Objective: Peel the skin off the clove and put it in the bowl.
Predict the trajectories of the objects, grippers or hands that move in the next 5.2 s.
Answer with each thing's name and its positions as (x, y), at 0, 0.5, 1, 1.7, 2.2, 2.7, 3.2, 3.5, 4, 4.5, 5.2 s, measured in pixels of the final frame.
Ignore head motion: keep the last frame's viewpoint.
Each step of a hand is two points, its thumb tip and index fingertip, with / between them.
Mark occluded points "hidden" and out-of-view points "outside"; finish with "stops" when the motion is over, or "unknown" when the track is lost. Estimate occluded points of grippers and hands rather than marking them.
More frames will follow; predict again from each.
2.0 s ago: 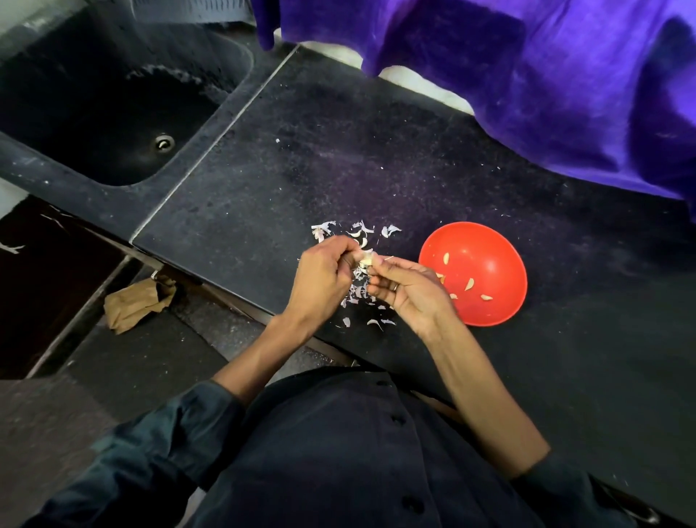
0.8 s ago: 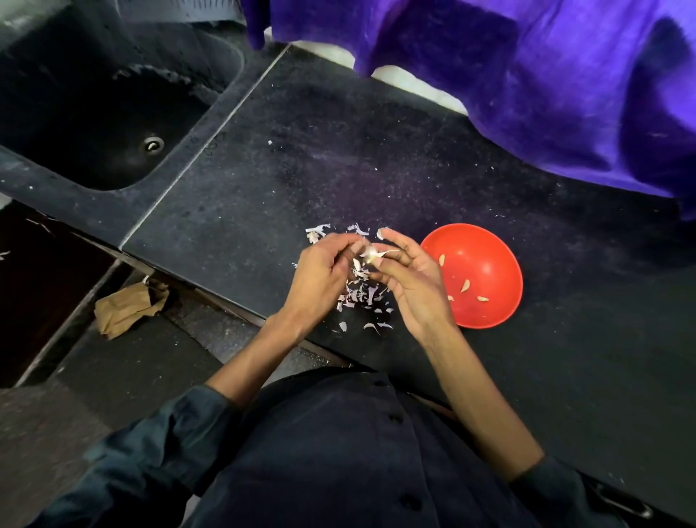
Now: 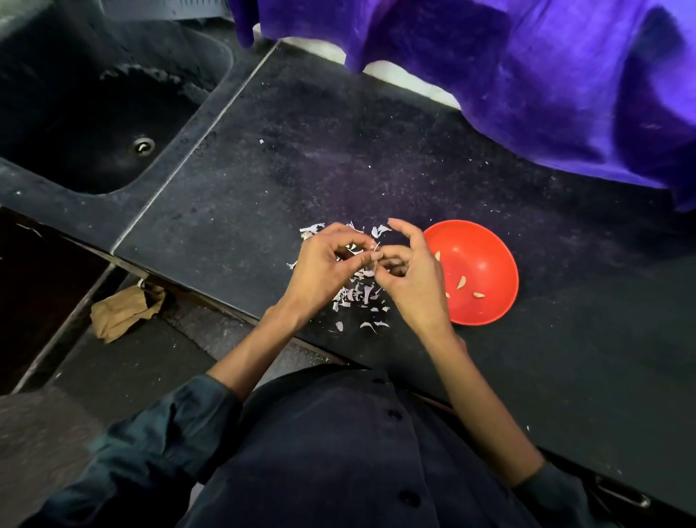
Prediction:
small garlic clove: (373, 256) (375, 255) (374, 254) (375, 262) (371, 280) (368, 284) (365, 275) (363, 275) (378, 269) stops
left hand: (377, 253)/(377, 246) (366, 244)/(367, 245) (365, 243)/(364, 245) (370, 251)/(368, 256) (361, 274)/(365, 279) (357, 271)/(360, 274) (356, 269)/(359, 272) (345, 261)/(352, 261) (357, 265)/(360, 264) (366, 262)/(357, 269) (368, 269)/(349, 243)
right hand: (374, 268)/(387, 223) (380, 260)/(374, 246) (384, 258)/(376, 245) (375, 260)/(378, 250) (375, 282)/(372, 277) (374, 283)/(369, 282) (373, 276)/(369, 274) (372, 274)/(368, 273) (388, 272)/(384, 266) (388, 272)/(386, 265) (373, 280)/(379, 258)

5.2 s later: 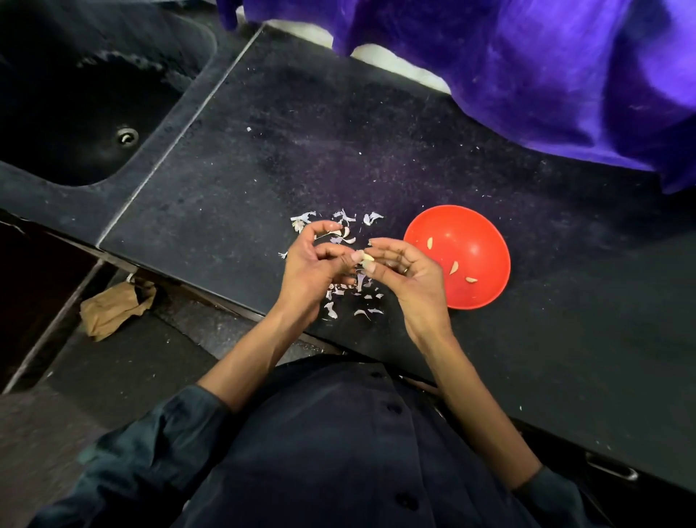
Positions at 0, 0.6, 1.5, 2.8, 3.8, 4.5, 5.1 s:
small garlic clove: (367, 257) (365, 254) (365, 261) hidden (445, 276) stops
curved garlic clove: hidden hidden hidden hidden (346, 248) (352, 255) (355, 258)
left hand: (360, 255)/(340, 229) (357, 251)/(335, 230) (356, 253)/(331, 232) (318, 248)/(323, 240) (321, 256)/(315, 239) (349, 250)/(349, 246) (344, 246)/(341, 264)
right hand: (365, 265)/(371, 243) (390, 259)/(400, 244) (371, 263)/(367, 252) (390, 266)/(383, 249) (351, 246)/(352, 249) (354, 257)/(349, 251) (354, 259)/(352, 247)

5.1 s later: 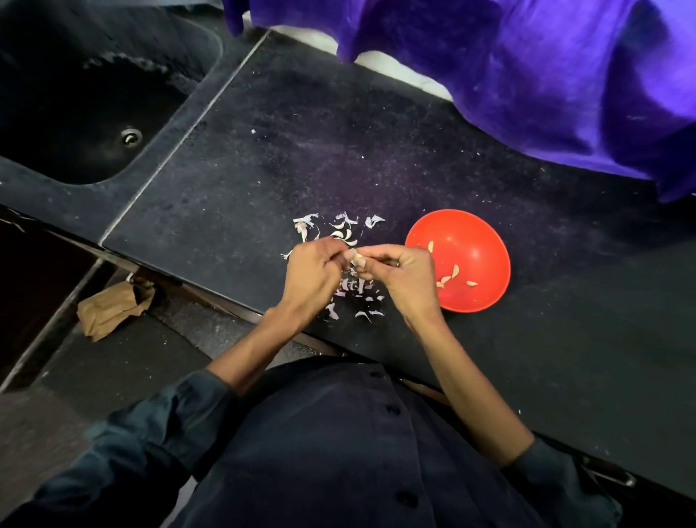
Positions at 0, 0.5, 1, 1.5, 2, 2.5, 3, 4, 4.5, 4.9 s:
curved garlic clove: (358, 260) (367, 246) (368, 246) (370, 250) (365, 252) (364, 260) (369, 257) (370, 259) (371, 262) (373, 254)
left hand: (348, 248)/(344, 266) (350, 251)/(357, 251) (356, 247)/(351, 246) (357, 242)/(357, 250) (360, 254)/(370, 248) (361, 261)/(369, 257) (363, 259)/(375, 253) (363, 263)/(375, 257) (367, 266)/(377, 261) (366, 259)/(379, 253)
right hand: (357, 261)/(355, 249) (374, 255)/(368, 244) (375, 252)/(375, 244) (377, 251)/(377, 241) (372, 250)/(375, 244) (371, 251)/(374, 246) (378, 243)/(380, 238) (379, 249)/(381, 241) (380, 254)/(379, 253) (383, 246)/(379, 248)

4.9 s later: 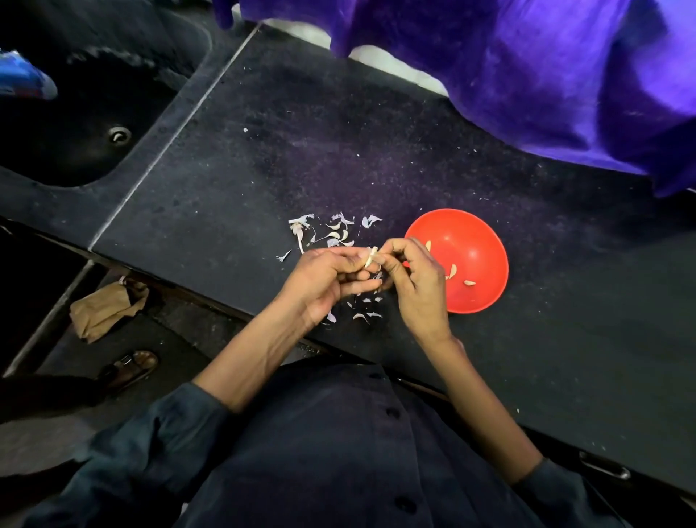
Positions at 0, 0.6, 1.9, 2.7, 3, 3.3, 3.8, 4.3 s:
left hand: (364, 262)/(376, 256) (358, 247)/(366, 242) (359, 248)/(367, 245) (363, 245)/(373, 245) (361, 244)/(369, 242) (363, 250)/(372, 247) (364, 245)/(372, 249) (363, 243)/(370, 246)
right hand: (381, 249)/(377, 252) (386, 252)/(384, 236) (372, 253)/(367, 240) (377, 250)/(373, 238) (374, 253)/(371, 236) (376, 257)/(371, 242) stops

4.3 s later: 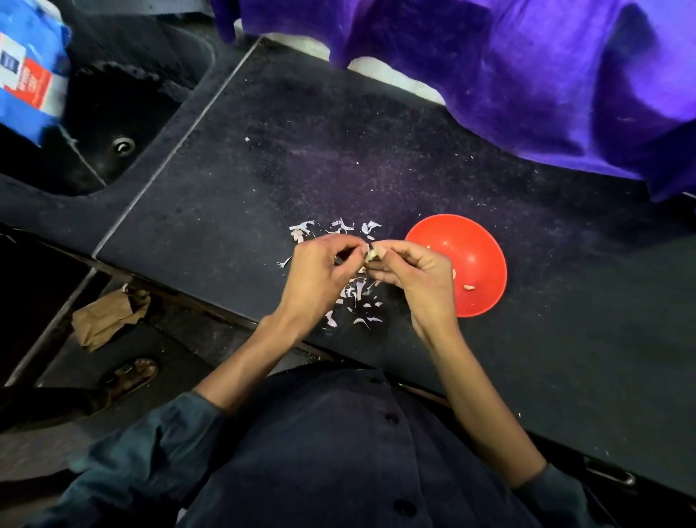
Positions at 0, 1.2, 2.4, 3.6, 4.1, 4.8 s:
left hand: (362, 247)/(369, 251) (368, 251)/(374, 247) (371, 250)/(375, 247) (361, 258)/(364, 260) (360, 253)/(363, 241) (368, 261)/(364, 259)
right hand: (382, 252)/(374, 246) (384, 247)/(378, 244) (384, 251)/(377, 246) (385, 257)/(377, 247) (375, 266)/(380, 242) (368, 268)/(378, 238)

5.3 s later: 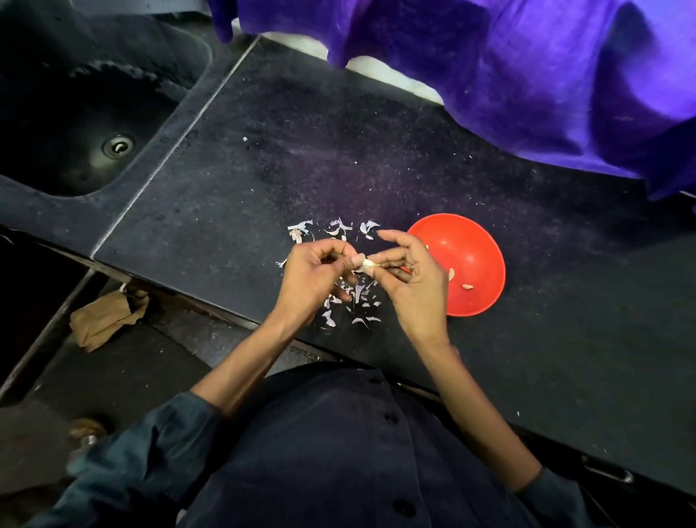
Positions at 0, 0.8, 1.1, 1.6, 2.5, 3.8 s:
left hand: (360, 258)/(357, 262) (355, 246)/(349, 246) (356, 255)/(363, 245) (361, 254)/(369, 253) (366, 255)/(367, 250) (347, 259)/(362, 254)
right hand: (365, 266)/(380, 233) (373, 265)/(389, 227) (373, 260)/(389, 228) (380, 256)/(376, 245) (378, 258)/(367, 256) (366, 267)/(358, 262)

